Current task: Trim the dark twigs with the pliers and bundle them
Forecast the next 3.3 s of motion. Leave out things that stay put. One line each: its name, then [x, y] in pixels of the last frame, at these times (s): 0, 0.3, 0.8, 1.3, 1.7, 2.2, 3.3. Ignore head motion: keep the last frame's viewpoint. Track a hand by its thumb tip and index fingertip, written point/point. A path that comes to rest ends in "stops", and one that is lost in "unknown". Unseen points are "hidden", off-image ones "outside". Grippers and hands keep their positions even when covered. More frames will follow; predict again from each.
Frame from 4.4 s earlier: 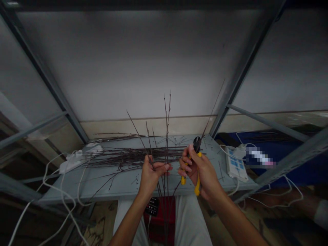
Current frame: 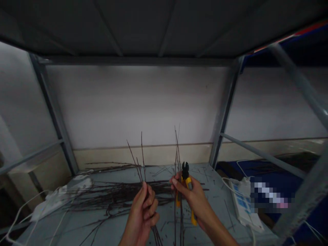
yellow-handled pliers: [187, 184] [188, 183] [186, 186] [201, 178] [202, 164] [195, 166] hidden
bunch of dark twigs: [146, 191] [147, 185] [152, 170] [153, 177] [160, 177] [160, 178] [147, 188]
thin dark twigs: [179, 186] [181, 178] [177, 173] [190, 178] [169, 196] hidden hidden
left hand: [146, 184]/[151, 194] [151, 177]/[152, 191] [171, 166]/[157, 171] [170, 166]/[155, 170] [177, 174]/[162, 177] [179, 177]/[164, 180] [161, 171]/[148, 178]
right hand: [173, 180]/[175, 179] [175, 181]/[174, 178] [173, 185]/[171, 181] [187, 175]/[187, 172] [196, 164]/[197, 160] [196, 168]/[196, 167] unknown

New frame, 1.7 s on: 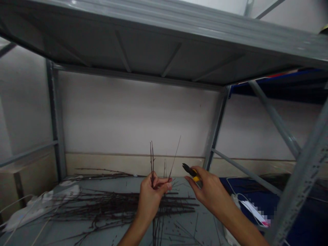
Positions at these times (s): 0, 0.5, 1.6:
yellow-handled pliers: [194, 176] [187, 178] hidden
bunch of dark twigs: [154, 186] [155, 187] [142, 196]
left hand: [171, 184]/[156, 186] [172, 187]/[158, 189] [156, 179]/[143, 186]
right hand: [188, 176]/[189, 173] [188, 180]/[188, 179] unknown

